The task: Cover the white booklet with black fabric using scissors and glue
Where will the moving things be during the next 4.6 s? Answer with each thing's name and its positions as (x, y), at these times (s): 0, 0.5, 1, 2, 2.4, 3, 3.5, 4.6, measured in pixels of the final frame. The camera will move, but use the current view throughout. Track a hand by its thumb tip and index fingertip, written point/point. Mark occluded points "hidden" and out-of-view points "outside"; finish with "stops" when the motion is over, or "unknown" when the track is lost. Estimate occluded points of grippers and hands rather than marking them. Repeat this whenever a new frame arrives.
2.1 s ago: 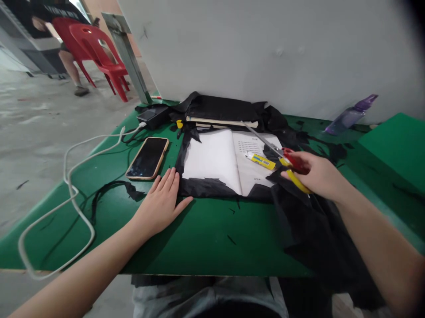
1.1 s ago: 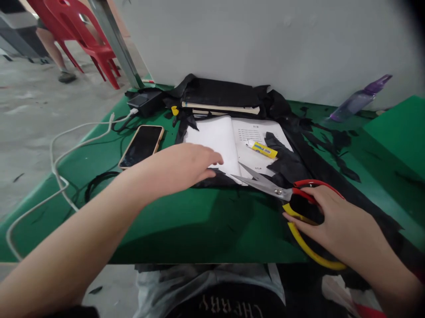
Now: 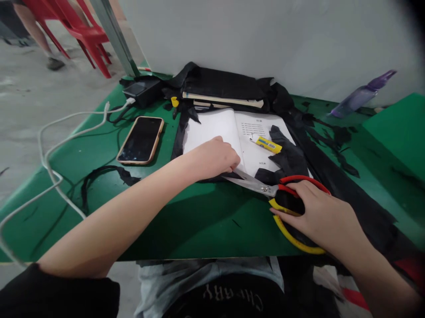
red and yellow handled scissors: (278, 193) (275, 192) (275, 192) (268, 188) (268, 187) (267, 186) (262, 180) (259, 178)
black fabric booklet cover: (216, 178) (216, 178) (215, 179) (214, 179) (212, 179) (206, 177) stops
right hand: (275, 209)/(288, 188) (272, 208)/(288, 193) (273, 210)/(288, 191) (265, 204)/(280, 188) (264, 205)/(286, 195) (264, 202)/(282, 186) (260, 197)/(278, 183) (258, 193)/(275, 177)

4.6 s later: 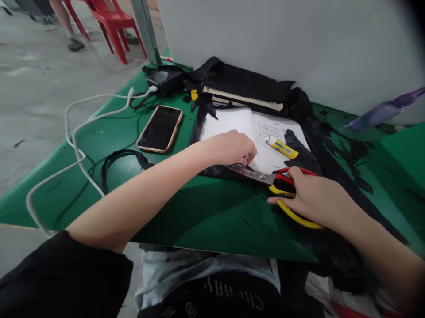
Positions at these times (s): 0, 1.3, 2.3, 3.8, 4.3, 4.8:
red and yellow handled scissors: (274, 181) (267, 176) (261, 173) (254, 171) stops
left hand: (245, 161)/(245, 165) (245, 159)/(244, 162) (245, 157)/(245, 160) (248, 155)/(249, 158) stops
right hand: (272, 196)/(290, 182) (265, 190)/(284, 180) (259, 186)/(280, 182) (251, 183)/(262, 174) (251, 182)/(264, 178) (249, 182)/(269, 179)

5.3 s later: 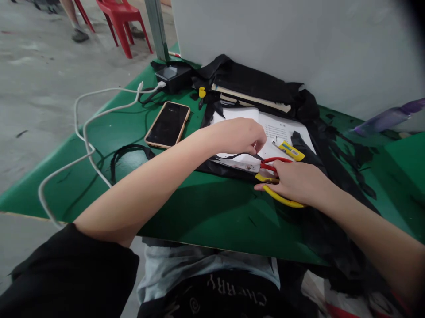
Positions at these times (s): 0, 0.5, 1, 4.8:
red and yellow handled scissors: (262, 171) (258, 169) (255, 167) (354, 166)
yellow glue stick: (290, 151) (290, 151) (290, 151) (249, 141)
right hand: (258, 184)/(276, 177) (255, 181)/(272, 177) (251, 180)/(264, 170) (260, 113)/(253, 132)

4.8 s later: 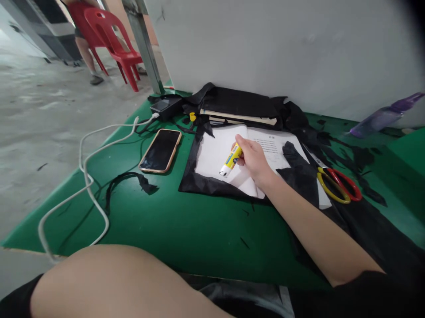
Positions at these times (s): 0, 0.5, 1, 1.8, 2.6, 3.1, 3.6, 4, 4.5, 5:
yellow glue stick: (231, 160) (228, 162) (223, 155) (224, 155) (219, 158) (230, 162) (225, 161) (224, 163) (219, 169) (221, 171)
right hand: (236, 134)/(235, 151) (236, 137)/(233, 154) (237, 139)/(230, 151) (238, 139)/(229, 151) (231, 145)/(228, 157) (235, 140)/(236, 156) (234, 141)/(233, 157) (219, 159)/(227, 162) (217, 163)/(225, 167) (216, 168)/(226, 168)

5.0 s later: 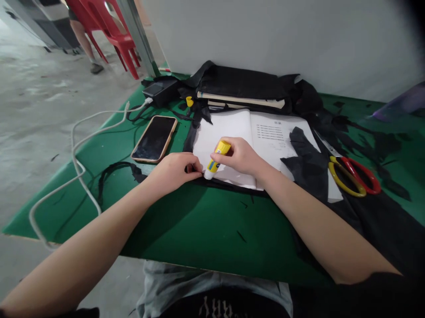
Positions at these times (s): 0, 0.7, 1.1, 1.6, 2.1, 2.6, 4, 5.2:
yellow glue stick: (216, 160) (216, 161) (218, 162) (221, 168) (225, 144) (217, 164) (224, 144) (216, 152)
left hand: (200, 174)/(200, 174) (200, 174)/(200, 174) (201, 174)/(200, 173) (202, 174)/(200, 173) (203, 174)/(197, 175) (202, 174)/(198, 174) (196, 169)/(204, 164) (196, 174)/(195, 174)
right hand: (211, 157)/(222, 157) (211, 167)/(212, 161) (212, 165)/(216, 166) (213, 172)/(225, 168) (218, 135)/(222, 148) (210, 168)/(217, 168) (220, 131)/(223, 147) (211, 152)/(212, 154)

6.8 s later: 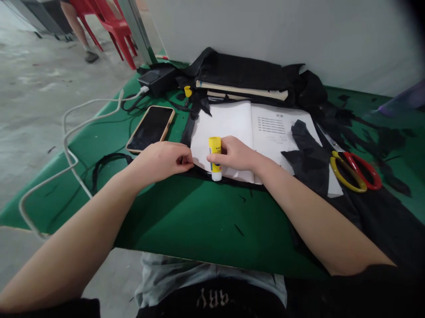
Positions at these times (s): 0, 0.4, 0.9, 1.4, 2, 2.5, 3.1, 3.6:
yellow glue stick: (216, 158) (226, 152) (230, 136) (239, 126) stops
black fabric booklet cover: (210, 177) (212, 176) (213, 173) (223, 175) (208, 167) (229, 178) (215, 173) (216, 173)
left hand: (191, 165)/(188, 165) (191, 165)/(188, 166) (196, 163)/(190, 163) (217, 185)/(220, 180) (228, 219)/(242, 180) (219, 184)/(232, 171) (204, 164)/(205, 162) (204, 162)/(203, 162)
right hand: (208, 159)/(218, 160) (215, 152)/(226, 154) (222, 125)/(229, 140) (239, 106)/(237, 127) (238, 104)/(236, 123) (237, 105)/(236, 124) (237, 106)/(236, 126) (234, 108)/(236, 125)

